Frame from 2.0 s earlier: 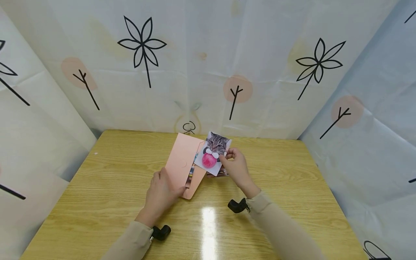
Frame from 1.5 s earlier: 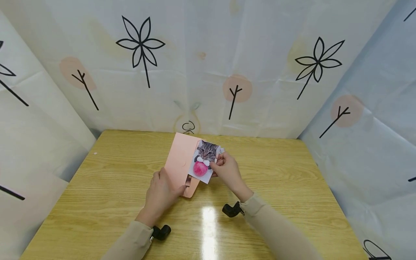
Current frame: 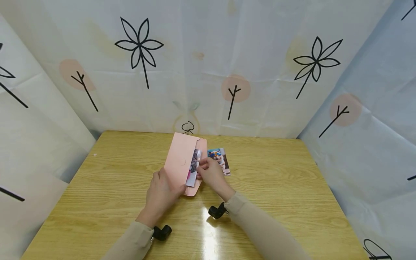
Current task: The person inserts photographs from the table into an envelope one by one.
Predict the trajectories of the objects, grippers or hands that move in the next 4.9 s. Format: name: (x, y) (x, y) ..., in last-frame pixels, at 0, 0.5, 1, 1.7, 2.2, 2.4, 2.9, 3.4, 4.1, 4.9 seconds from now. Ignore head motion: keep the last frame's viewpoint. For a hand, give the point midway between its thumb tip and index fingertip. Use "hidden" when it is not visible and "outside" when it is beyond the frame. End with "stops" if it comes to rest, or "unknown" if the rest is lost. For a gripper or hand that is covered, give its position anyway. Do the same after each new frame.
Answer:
photo of a cat with pink ball: (194, 168) (193, 168) (192, 168) (184, 168) stops
right hand: (196, 167) (193, 172) (191, 173) (218, 158) (222, 161) (222, 163) (221, 165) (225, 164) (227, 162) (230, 161)

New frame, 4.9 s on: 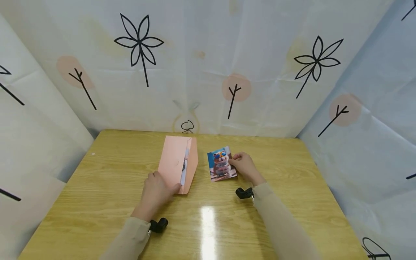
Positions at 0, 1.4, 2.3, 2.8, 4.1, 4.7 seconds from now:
pink envelope: (177, 164) (184, 161) (182, 161) (184, 161) (185, 159) (187, 160)
photo stack with hamster picture on top: (222, 164) (215, 143) (202, 158) (198, 164) stops
left hand: (167, 183) (171, 178) (171, 177) (173, 177) stops
right hand: (230, 161) (224, 149) (211, 161) (203, 165) (199, 160) (196, 164)

